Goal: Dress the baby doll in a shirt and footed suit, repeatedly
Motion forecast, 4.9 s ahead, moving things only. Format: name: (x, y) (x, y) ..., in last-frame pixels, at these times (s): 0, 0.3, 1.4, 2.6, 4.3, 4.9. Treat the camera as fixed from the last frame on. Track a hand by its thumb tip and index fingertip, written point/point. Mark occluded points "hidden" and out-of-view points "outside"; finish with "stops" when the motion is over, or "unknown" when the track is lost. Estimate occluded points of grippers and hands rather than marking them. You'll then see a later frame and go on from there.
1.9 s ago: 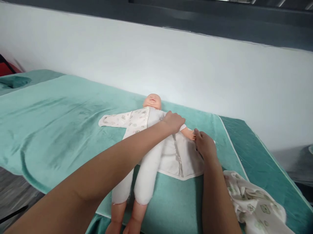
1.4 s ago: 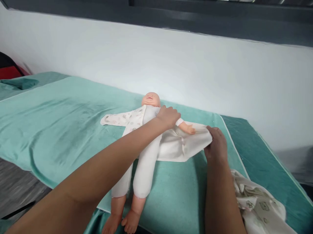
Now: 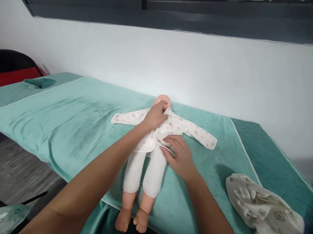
baby doll: (154, 143) (154, 143) (154, 143) (154, 143) (163, 132) (163, 132)
white printed baby shirt: (161, 129) (161, 130) (157, 131) (156, 131) (164, 122) (166, 122)
left hand: (167, 116)/(169, 104) (165, 111)/(167, 106) (137, 145)/(142, 139) (111, 118)/(115, 116) (128, 112)/(132, 113) (135, 114)/(134, 113)
right hand: (164, 147)/(163, 143) (169, 155)/(170, 161) (172, 145)/(171, 153) (185, 141)/(183, 139) (203, 126)/(200, 122) (217, 124)/(226, 122)

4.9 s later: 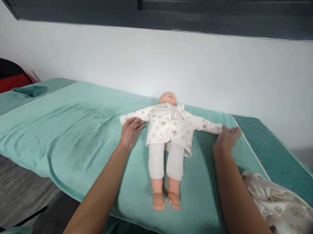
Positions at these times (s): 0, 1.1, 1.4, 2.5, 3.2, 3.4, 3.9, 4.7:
left hand: (138, 119)/(137, 118) (158, 143)/(160, 145) (158, 146)/(161, 135) (150, 135)/(151, 134) (146, 146)/(149, 137) (150, 145)/(149, 136) (147, 145)/(149, 141) (142, 147)/(143, 141)
right hand: (222, 123)/(230, 120) (175, 141)/(171, 140) (182, 132)/(178, 133) (166, 111)/(167, 107) (170, 134)/(168, 120) (183, 131)/(182, 121) (186, 153)/(189, 145) (192, 155)/(194, 147)

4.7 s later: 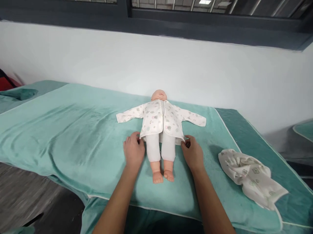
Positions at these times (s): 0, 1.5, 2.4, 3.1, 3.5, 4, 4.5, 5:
white printed baby pants: (249, 175) (249, 175) (249, 175) (249, 175) (222, 167) (179, 184) hidden hidden
left hand: (140, 139)/(140, 134) (148, 116)/(151, 119) (152, 111)/(155, 112) (135, 142)/(137, 138) (146, 163)/(151, 157) unknown
right hand: (183, 141)/(185, 136) (176, 121)/(178, 126) (175, 117)/(171, 117) (250, 199)/(247, 191) (232, 167)/(234, 168) unknown

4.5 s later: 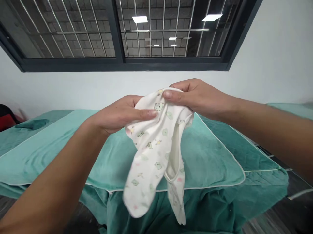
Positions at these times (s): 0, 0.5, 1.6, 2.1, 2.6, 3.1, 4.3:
white printed baby pants: (157, 140) (155, 132) (147, 136) (153, 134) (160, 139) (160, 137) (159, 158)
left hand: (157, 108)/(157, 111) (151, 128)/(158, 114) (152, 115)/(156, 112) (152, 113)/(156, 108) (158, 130)/(163, 120) (159, 118)/(164, 114) (169, 143)/(168, 143)
right hand: (160, 96)/(166, 109) (156, 93)/(164, 103) (152, 128)/(151, 130) (159, 129)/(153, 133) (174, 99)/(157, 107) (165, 128)/(158, 126) (169, 144)/(166, 141)

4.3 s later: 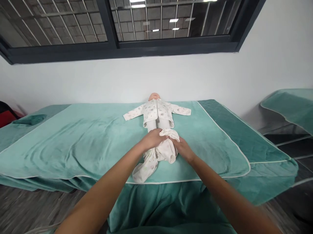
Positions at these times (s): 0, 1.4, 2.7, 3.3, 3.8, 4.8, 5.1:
white printed baby pants: (159, 151) (153, 137) (154, 135) (154, 135) (151, 133) (163, 147) (161, 148)
left hand: (169, 135)/(168, 135) (157, 121)/(155, 120) (156, 123)/(156, 124) (152, 121)/(154, 123) (150, 120)/(152, 122) (158, 141)/(162, 146) (153, 144)/(156, 145)
right hand: (169, 137)/(166, 133) (155, 128)/(155, 125) (155, 119)/(153, 117) (152, 125)/(152, 124) (152, 131)/(153, 132) (158, 135)/(158, 137) (157, 137)/(157, 138)

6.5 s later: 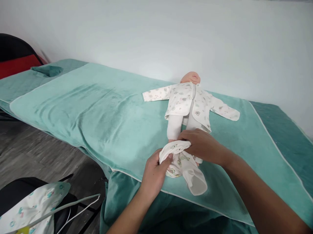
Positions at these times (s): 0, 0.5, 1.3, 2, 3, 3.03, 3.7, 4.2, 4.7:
white printed baby pants: (183, 163) (179, 158) (179, 152) (176, 138) (177, 132) (177, 132) (173, 134) (180, 136) (180, 136)
left hand: (172, 152)/(174, 149) (170, 144)/(174, 142) (171, 138)/(173, 139) (177, 112)/(167, 122) (170, 136)/(166, 144) (170, 137)/(166, 146) (163, 122)/(162, 123) (181, 116)/(183, 110) (160, 95)/(159, 98)
right hand: (181, 143)/(181, 146) (181, 143)/(184, 147) (181, 140)/(183, 145) (185, 135)/(183, 134) (186, 124)/(188, 125) (187, 124)/(189, 125) (181, 130)/(182, 126) (193, 117)/(196, 116) (230, 113)/(232, 115)

